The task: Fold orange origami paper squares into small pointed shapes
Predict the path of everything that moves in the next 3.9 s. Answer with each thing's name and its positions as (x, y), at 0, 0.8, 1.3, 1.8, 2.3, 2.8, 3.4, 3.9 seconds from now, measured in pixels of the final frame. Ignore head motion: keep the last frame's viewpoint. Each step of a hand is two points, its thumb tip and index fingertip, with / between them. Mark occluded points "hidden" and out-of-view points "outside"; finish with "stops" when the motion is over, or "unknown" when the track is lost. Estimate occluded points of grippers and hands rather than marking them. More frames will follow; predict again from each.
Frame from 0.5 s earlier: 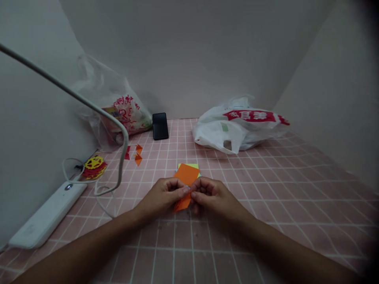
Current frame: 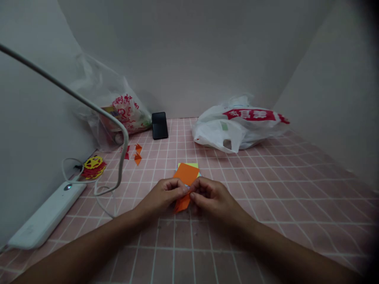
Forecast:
small folded orange origami paper: (183, 201) (184, 201) (187, 201) (188, 200) (187, 197) (187, 189) (187, 190) (189, 195)
left hand: (191, 189)/(184, 197) (191, 189)/(185, 195) (191, 191)/(187, 196) (190, 192)/(185, 195) (189, 190)/(185, 194) (185, 183)/(182, 187) (187, 183)/(183, 187) (189, 184)/(186, 191)
right hand: (189, 196)/(191, 196) (189, 194)/(192, 194) (189, 189)/(194, 194) (190, 187)/(195, 194) (189, 193)/(191, 193) (190, 189)/(192, 187) (191, 187)/(192, 194) (189, 189)/(194, 193)

